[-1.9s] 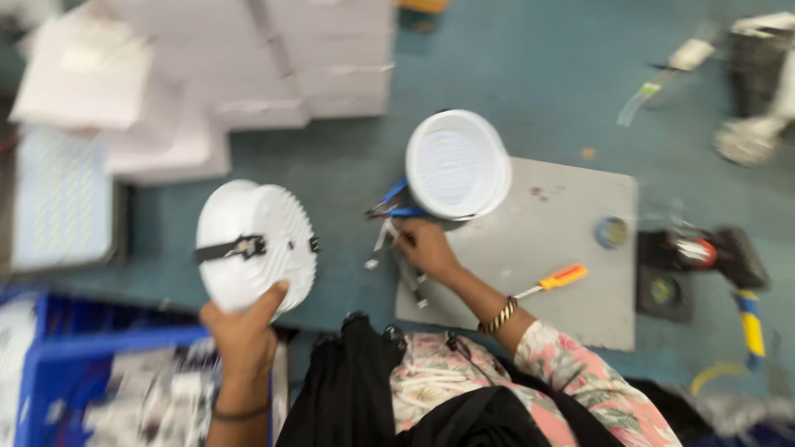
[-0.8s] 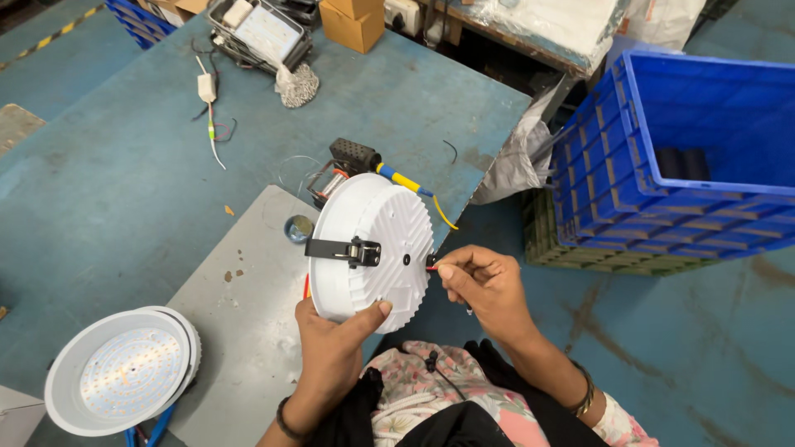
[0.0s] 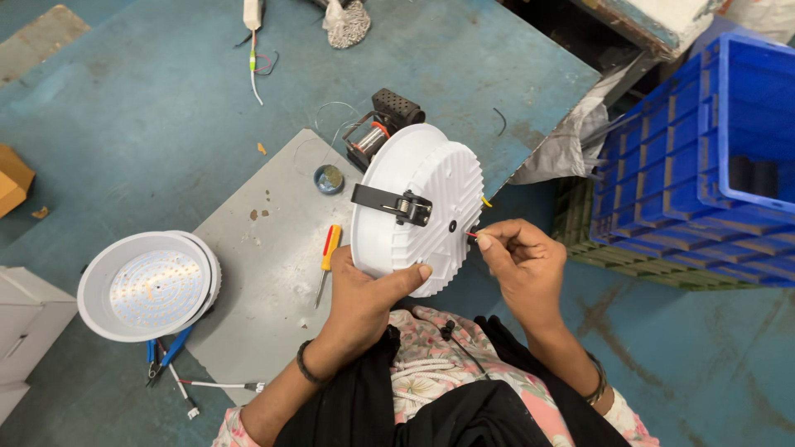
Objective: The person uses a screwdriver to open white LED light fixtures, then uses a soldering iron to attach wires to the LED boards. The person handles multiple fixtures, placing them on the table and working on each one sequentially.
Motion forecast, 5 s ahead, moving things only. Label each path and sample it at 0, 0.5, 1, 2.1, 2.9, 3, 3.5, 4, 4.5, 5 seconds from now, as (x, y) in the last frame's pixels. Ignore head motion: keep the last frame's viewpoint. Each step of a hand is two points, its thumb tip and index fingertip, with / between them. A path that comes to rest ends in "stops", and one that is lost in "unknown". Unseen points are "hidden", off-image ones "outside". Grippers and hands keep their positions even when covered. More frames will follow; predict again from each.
white round LED fixture: (416, 211) (410, 209) (439, 204) (374, 245) (297, 278) (299, 281) (299, 281) (293, 282) stops
short white wire with connector: (484, 238) (475, 243) hidden (387, 232) (305, 281) (302, 280) (302, 281) (289, 283) (267, 279) (279, 285)
left hand: (425, 272)/(422, 246) (420, 281)/(417, 264) (441, 294)/(443, 262) (374, 320)/(387, 287) (336, 305)/(334, 290) (335, 312)/(336, 294) (340, 314)/(343, 293) (334, 312)/(337, 290) (328, 314)/(332, 293) (343, 310)/(319, 290)
right hand: (483, 239)/(483, 238) (458, 236)/(460, 234) (475, 242)/(469, 232) (412, 231)/(381, 223) (306, 283)/(296, 265) (302, 286)/(295, 269) (297, 281)/(300, 274) (280, 282)/(288, 277) (251, 271)/(275, 275) (363, 225)/(363, 239)

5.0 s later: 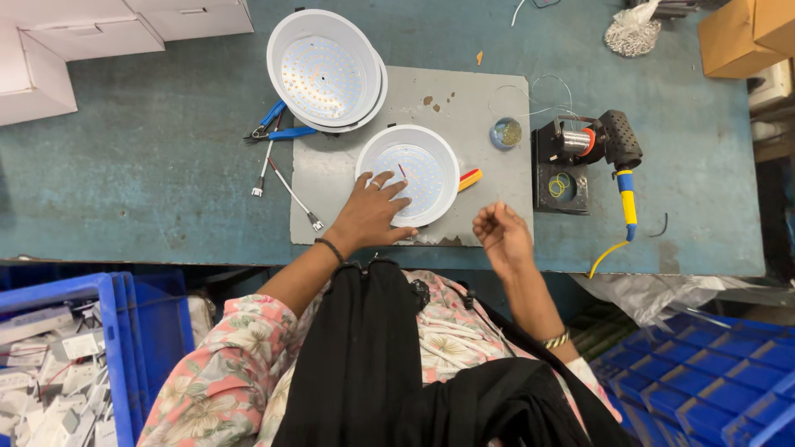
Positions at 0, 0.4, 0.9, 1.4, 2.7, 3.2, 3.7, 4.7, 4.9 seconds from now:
white round LED fixture: (323, 68) (323, 68) (323, 68) (332, 68) (301, 184) (288, 220) (294, 236) (308, 206) (322, 207)
yellow and red screwdriver: (468, 181) (468, 181) (468, 181) (468, 181) (411, 243) (394, 266) (405, 273) (433, 284) (422, 263)
left hand: (411, 234)/(407, 202) (398, 248)/(394, 229) (268, 173)/(257, 164) (303, 103)/(295, 110) (305, 249)/(298, 203) (315, 304)/(304, 278) (317, 333)/(301, 331) (315, 307)/(304, 304) (323, 305)/(301, 307)
right hand: (497, 193)/(486, 202) (495, 240)/(481, 231) (534, 232)/(517, 236) (478, 248)/(480, 247) (432, 264)/(405, 226) (424, 283)/(379, 249) (427, 289)/(394, 248) (419, 280)/(394, 238) (432, 276)/(399, 233)

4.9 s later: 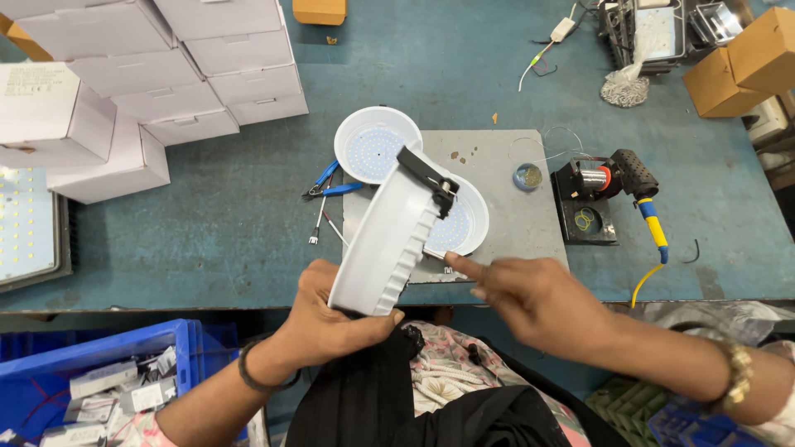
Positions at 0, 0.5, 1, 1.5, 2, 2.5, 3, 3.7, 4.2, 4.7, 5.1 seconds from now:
white round LED fixture: (390, 232) (384, 229) (264, 224) (256, 302) (251, 327) (328, 249) (341, 252) (343, 246) (354, 243) (366, 229) (429, 226)
yellow and red screwdriver: (478, 276) (469, 276) (526, 241) (519, 230) stops
short white wire with connector: (334, 227) (334, 227) (334, 227) (334, 227) (316, 228) (382, 261) (384, 265) (410, 252) (407, 259) (408, 252) hidden
left hand: (393, 320)/(373, 324) (389, 308)/(377, 293) (284, 262)/(274, 238) (283, 325)/(265, 306) (279, 353)/(264, 332) (342, 295)/(336, 268) (354, 304)/(351, 281) (357, 296)/(354, 274) (367, 289)/(364, 266) (379, 276)/(377, 254) (407, 296)/(427, 267)
right hand: (485, 295)/(452, 257) (467, 290)/(457, 257) (522, 261)/(521, 239) (372, 232)/(376, 224) (334, 224)/(338, 221) (398, 254)/(397, 255) (388, 260)/(392, 258) (387, 254)/(394, 257) (394, 253)/(400, 252) (405, 242)/(410, 237) (435, 234)/(428, 231)

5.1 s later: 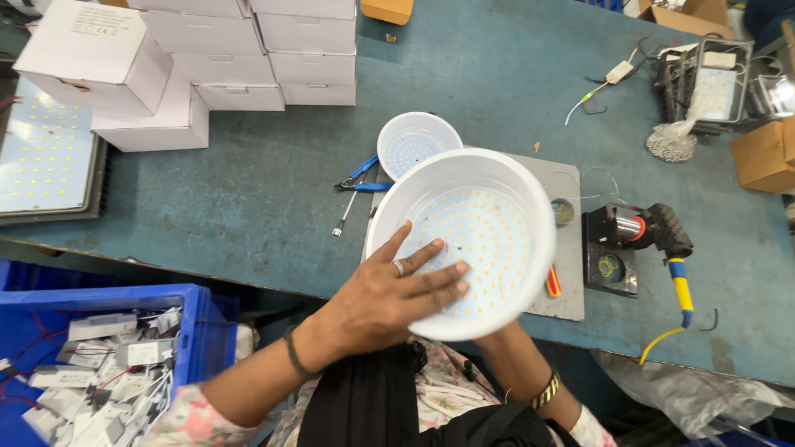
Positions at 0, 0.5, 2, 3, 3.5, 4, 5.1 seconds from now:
white round LED fixture: (461, 243) (479, 263) (476, 259) (444, 250) (325, 242) (266, 195) (265, 196)
white round LED fixture: (419, 147) (419, 147) (419, 147) (419, 147) (419, 147) (419, 147) (350, 170)
short white wire with connector: hidden hidden hidden (435, 253) (373, 276) hidden (314, 227)
left hand: (430, 310)/(457, 285) (434, 326)/(464, 300) (430, 320)/(448, 294) (415, 311)/(439, 289) (336, 294)/(342, 264) (326, 216)/(316, 192) (312, 173)/(331, 164)
right hand: (462, 251)/(454, 247) (479, 270)/(471, 259) (479, 267)/(474, 246) (464, 271)/(467, 241) (394, 286)/(391, 278) (365, 246)/(359, 235) (495, 259)/(487, 256)

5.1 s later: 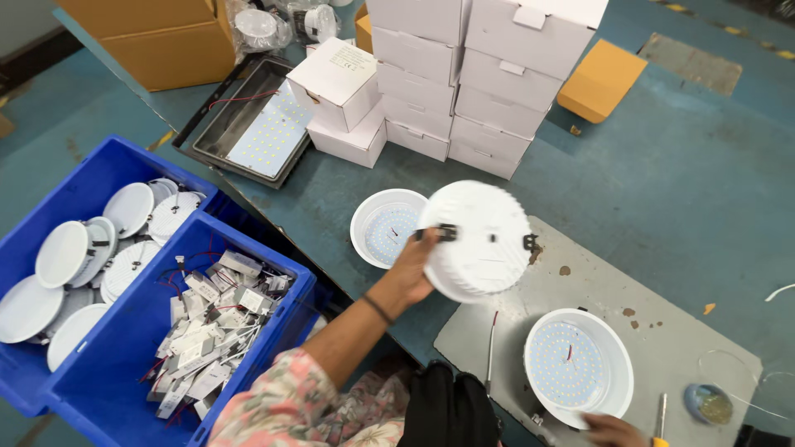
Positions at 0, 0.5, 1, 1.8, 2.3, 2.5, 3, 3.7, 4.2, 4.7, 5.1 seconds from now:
white round LED fixture: (476, 241) (475, 263) (458, 280) (425, 350) (447, 356) (447, 354) (457, 309) (405, 310) (392, 311) (418, 320) (434, 331)
yellow and red screwdriver: (661, 432) hidden hidden outside outside outside (572, 437) outside stops
short white wire with connector: (491, 351) (491, 351) (491, 351) (491, 351) (491, 351) (491, 351) (491, 351) (496, 333) (471, 334) (470, 354) (480, 368)
left hand: (441, 229)/(461, 225) (454, 290)/(464, 255) (444, 342)/(445, 309) (400, 432)/(401, 404) (399, 435)/(399, 420) (403, 433)/(411, 412) (432, 376)/(434, 355) (401, 349)/(405, 323) (388, 354)/(390, 329) (412, 370)/(413, 348) (425, 382)/(431, 362)
right hand: (591, 407)/(582, 398) (646, 409)/(652, 386) unknown

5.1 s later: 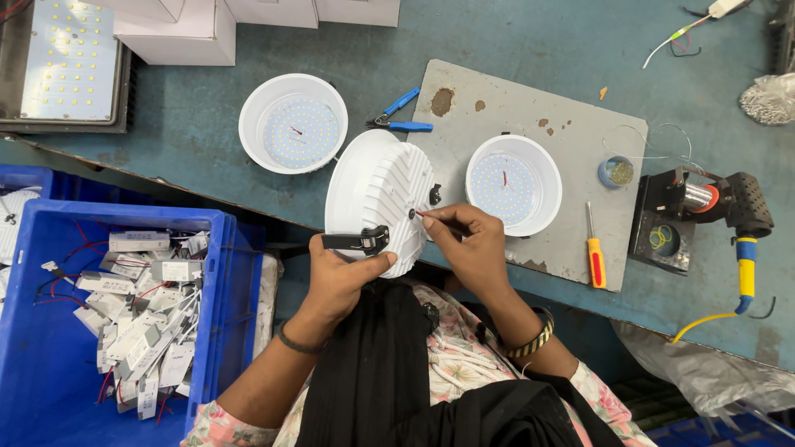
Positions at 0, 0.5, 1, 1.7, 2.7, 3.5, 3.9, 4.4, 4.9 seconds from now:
white round LED fixture: (513, 185) (513, 185) (513, 185) (513, 185) (513, 185) (514, 201) (525, 196) (511, 188) (549, 182)
white round LED fixture: (380, 205) (385, 209) (399, 204) (475, 226) (421, 187) hidden hidden (612, 100) (612, 100)
short white wire with connector: (504, 178) (504, 178) (504, 178) (504, 178) (504, 178) (515, 206) (526, 200) (540, 193) (556, 184)
short white wire with connector: (435, 221) (435, 231) (433, 219) hidden (418, 200) hidden hidden (585, 135) (585, 135)
left hand: (391, 257)/(389, 237) (392, 261)/(390, 248) (402, 260)/(400, 248) (432, 286)/(466, 264) (393, 264)/(428, 228) (479, 258)/(498, 242) (505, 218)/(506, 209) (485, 201)/(482, 199) (570, 231)/(572, 222)
right hand: (428, 222)/(428, 217) (426, 228)/(426, 222) (431, 222)/(430, 218) (467, 226)/(450, 208) (450, 239)/(451, 217) (582, 247)/(590, 237) (572, 241)/(572, 236) (612, 206)/(625, 196) (685, 115)/(688, 114)

